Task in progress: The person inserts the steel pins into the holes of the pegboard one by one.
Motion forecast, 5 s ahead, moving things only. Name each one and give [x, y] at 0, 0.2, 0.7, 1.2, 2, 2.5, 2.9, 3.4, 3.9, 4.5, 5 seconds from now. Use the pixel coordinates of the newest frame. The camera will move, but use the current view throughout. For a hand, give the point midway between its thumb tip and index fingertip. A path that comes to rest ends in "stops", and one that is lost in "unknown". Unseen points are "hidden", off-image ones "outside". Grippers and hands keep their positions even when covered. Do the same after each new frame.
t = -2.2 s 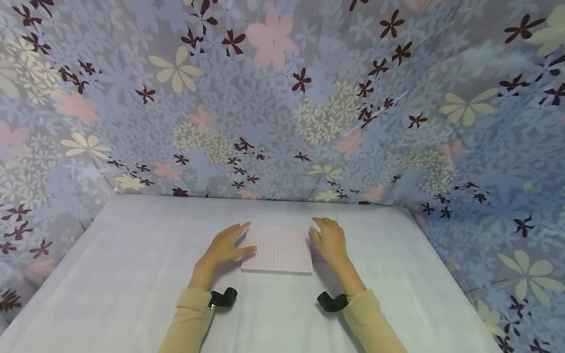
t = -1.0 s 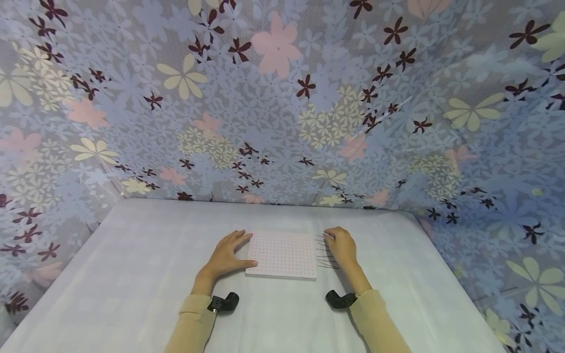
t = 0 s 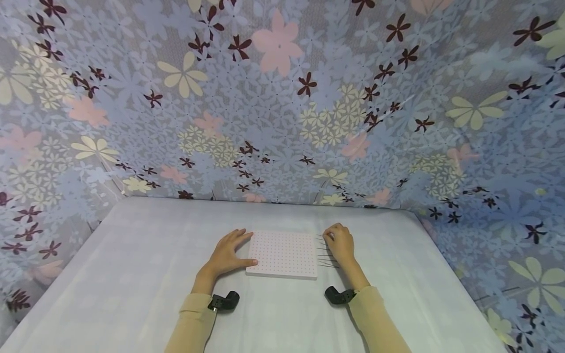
thin steel pin: [322, 235] [321, 234] [320, 234] [325, 233] [322, 228] [311, 232] [302, 234] [292, 238] [287, 242] stops
right hand: [330, 235] [329, 235] [328, 234] [331, 229] [329, 221] [319, 224] [310, 227] [299, 233] [296, 237] [294, 239] [292, 241]

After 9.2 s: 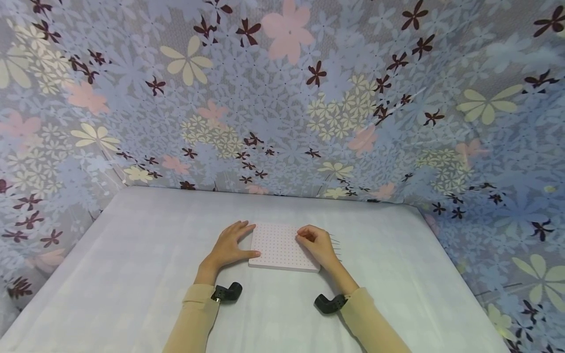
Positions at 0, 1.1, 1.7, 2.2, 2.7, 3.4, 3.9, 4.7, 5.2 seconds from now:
right hand: [305, 235] [302, 238] [302, 239] [312, 232] [329, 228] [334, 230] [332, 231] [336, 226] [340, 225]

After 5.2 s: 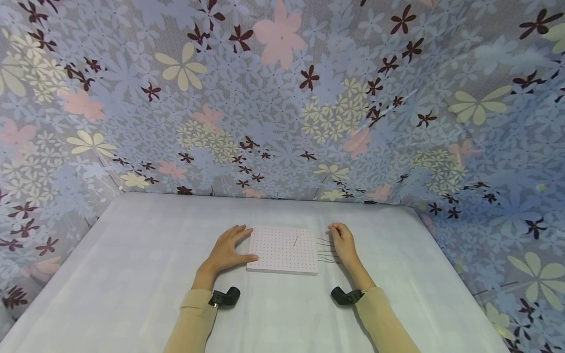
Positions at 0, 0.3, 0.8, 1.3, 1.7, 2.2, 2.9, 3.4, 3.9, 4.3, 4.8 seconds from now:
thin steel pin: [329, 231] [329, 234] [318, 235] [309, 238] [303, 240] [299, 243] stops
right hand: [337, 227] [337, 225] [327, 227] [317, 232] [311, 236] [307, 239] stops

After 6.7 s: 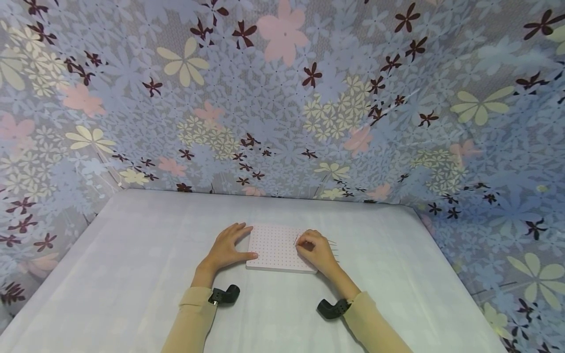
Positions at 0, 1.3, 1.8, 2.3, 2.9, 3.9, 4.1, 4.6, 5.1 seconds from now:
right hand: [303, 246] [322, 234] [329, 235] [331, 236] [331, 237] [333, 231] [333, 231] [331, 228] [325, 229]

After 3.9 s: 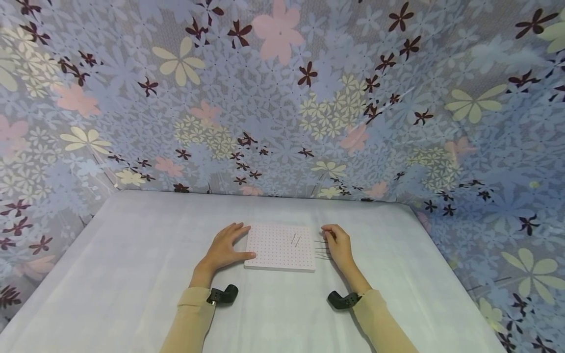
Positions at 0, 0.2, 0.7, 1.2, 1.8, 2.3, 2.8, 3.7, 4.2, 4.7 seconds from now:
thin steel pin: [322, 232] [322, 232] [322, 231] [316, 232] [307, 237] [300, 238] stops
right hand: [330, 229] [330, 229] [329, 226] [323, 228] [315, 231] [308, 235] [305, 237] stops

